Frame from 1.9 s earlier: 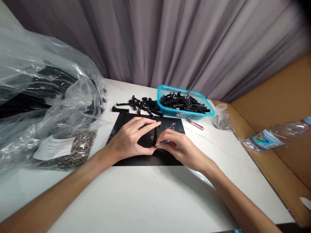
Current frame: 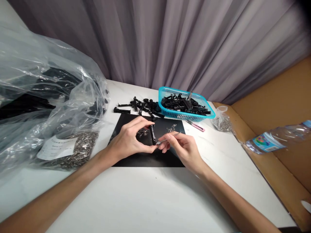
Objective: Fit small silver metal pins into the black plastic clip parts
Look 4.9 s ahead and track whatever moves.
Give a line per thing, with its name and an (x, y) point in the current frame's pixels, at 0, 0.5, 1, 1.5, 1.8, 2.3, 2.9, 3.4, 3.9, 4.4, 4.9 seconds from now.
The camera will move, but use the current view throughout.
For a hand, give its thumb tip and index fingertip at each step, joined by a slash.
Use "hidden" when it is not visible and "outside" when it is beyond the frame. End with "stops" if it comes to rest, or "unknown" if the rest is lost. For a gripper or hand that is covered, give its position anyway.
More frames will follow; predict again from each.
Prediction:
black plastic clip part: (153, 135) (154, 134) (155, 132) (160, 144) (161, 143) (160, 141) (161, 143) (162, 144) (161, 144) (161, 142) (159, 147)
small flat metal tool: (161, 142) (178, 129) (171, 139) (177, 133) (179, 135) (180, 138) (174, 140) (173, 144) (170, 150) (171, 142) (171, 136)
left hand: (154, 142)/(156, 125) (158, 143)/(158, 125) (159, 142)/(157, 124) (161, 157)/(162, 134) (163, 157)/(162, 131) (164, 155)/(163, 129) (163, 155)/(164, 130) (164, 155)/(166, 130) (163, 152)/(166, 131) (161, 153)/(163, 131) (160, 156)/(165, 138)
right hand: (167, 135)/(159, 142) (190, 119)/(179, 130) (170, 138)/(164, 135) (171, 132)/(171, 131) (170, 135)/(169, 135) (169, 133)/(168, 134) (166, 133)/(164, 134) (168, 134)/(164, 134) (167, 136)/(160, 136) (166, 132)/(163, 130) (161, 137)/(161, 134)

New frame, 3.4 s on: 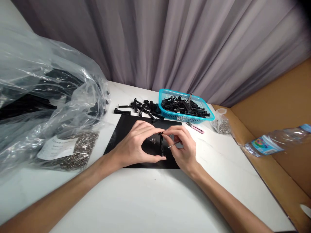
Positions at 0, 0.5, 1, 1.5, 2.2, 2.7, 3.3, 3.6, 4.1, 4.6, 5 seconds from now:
black plastic clip part: (161, 146) (161, 146) (161, 144) (159, 149) (160, 147) (160, 148) (162, 143) (159, 134) (173, 100) hidden hidden
black plastic clip part: (122, 112) (122, 112) (122, 112) (122, 112) (122, 112) (122, 112) (122, 112) (122, 112) (120, 114) (123, 116) (138, 113)
small flat metal tool: (173, 146) (170, 152) (170, 144) (170, 137) (170, 136) (165, 140) (180, 133) (164, 139) (161, 142) (158, 144) (158, 141)
left hand: (164, 156)/(166, 132) (163, 154)/(166, 133) (161, 154)/(162, 133) (160, 158)/(165, 140) (161, 158)/(163, 138) (160, 157)/(162, 138) (163, 155)/(164, 134) (161, 147)/(161, 129) (124, 117)/(127, 110) (127, 116)/(129, 117) (141, 117)/(141, 116)
right hand: (167, 135)/(164, 136) (167, 138)/(160, 137) (166, 133)/(163, 132) (161, 138)/(161, 136) (173, 129)/(169, 136) (168, 134)/(162, 141) (186, 123)/(179, 137) (158, 141)/(158, 135) (176, 99)/(174, 98) (158, 143)/(150, 137) (156, 138)/(152, 139)

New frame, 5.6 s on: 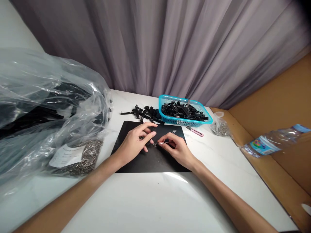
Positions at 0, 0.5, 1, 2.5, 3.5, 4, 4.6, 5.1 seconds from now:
black plastic clip part: (150, 132) (155, 134) (155, 137) (157, 139) (156, 138) (161, 136) (162, 139) (161, 141)
small flat metal tool: (165, 142) (168, 142) (167, 142) (169, 142) (177, 140) (175, 141) (171, 145) (168, 148)
left hand: (157, 133)/(157, 127) (160, 136)/(159, 130) (163, 145)/(160, 132) (165, 146)/(163, 134) (164, 140)/(163, 141) (166, 150)/(163, 148) (162, 149)/(166, 129) (160, 148)/(166, 131)
right hand: (160, 142)/(159, 144) (162, 143)/(159, 144) (161, 145)/(161, 141) (164, 142)/(165, 145) (171, 140)/(171, 142) (170, 141)/(170, 144) (167, 147)/(165, 148) (167, 149)/(163, 152)

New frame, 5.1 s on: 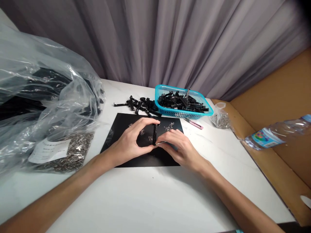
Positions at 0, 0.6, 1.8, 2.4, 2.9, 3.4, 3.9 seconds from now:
small flat metal tool: (163, 142) (164, 142) (169, 139) (162, 141) (160, 142) (158, 143) (175, 135)
left hand: (154, 143)/(160, 124) (153, 143)/(159, 122) (154, 143)/(162, 127) (157, 148)/(156, 122) (156, 147)/(156, 121) (153, 145)/(154, 123) (156, 149)/(158, 124)
right hand: (161, 144)/(157, 146) (159, 144)/(157, 148) (155, 148)/(160, 148) (169, 133)/(163, 140) (169, 133)/(161, 140) (165, 138)/(156, 144) (183, 123)/(174, 134)

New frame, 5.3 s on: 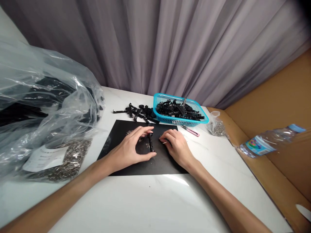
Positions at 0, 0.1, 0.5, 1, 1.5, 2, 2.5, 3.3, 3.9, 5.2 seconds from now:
black plastic clip part: (151, 142) (151, 142) (153, 146) (157, 155) (157, 154) (157, 154) (157, 155) stops
small flat metal tool: (165, 143) (167, 142) (172, 140) hidden hidden hidden hidden (166, 145) (165, 146) (165, 148)
left hand: (156, 153)/(155, 129) (156, 153)/(155, 129) (155, 157)/(156, 131) (158, 168)/(161, 137) (159, 168)/(160, 137) (160, 168)/(159, 137) (160, 168)/(159, 137) (162, 169)/(160, 137) stops
right hand: (164, 138)/(160, 140) (168, 135)/(164, 137) (169, 136)/(165, 138) (168, 139)/(164, 141) (165, 142)/(161, 142) (164, 144)/(165, 146) (165, 140)/(167, 142) (159, 145)/(159, 146) (161, 145)/(159, 146) (164, 148)/(162, 149)

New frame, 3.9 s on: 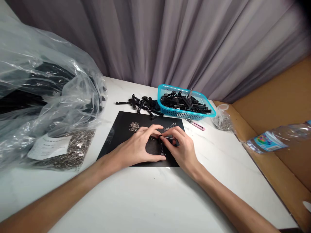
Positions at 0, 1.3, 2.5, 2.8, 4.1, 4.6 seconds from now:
black plastic clip part: (161, 147) (163, 147) (162, 145) (161, 145) (161, 146) (163, 124)
small flat metal tool: (169, 138) (169, 140) (173, 128) (170, 132) (181, 135) (169, 132)
left hand: (165, 160)/(163, 130) (164, 159)/(165, 130) (163, 159)/(160, 132) (163, 159)/(160, 132) (162, 158)/(159, 133) (156, 134)/(151, 115)
right hand: (165, 137)/(163, 138) (168, 140)/(166, 142) (175, 130)/(167, 131) (177, 125)/(170, 131) (184, 122)/(178, 135) (167, 129)/(162, 126)

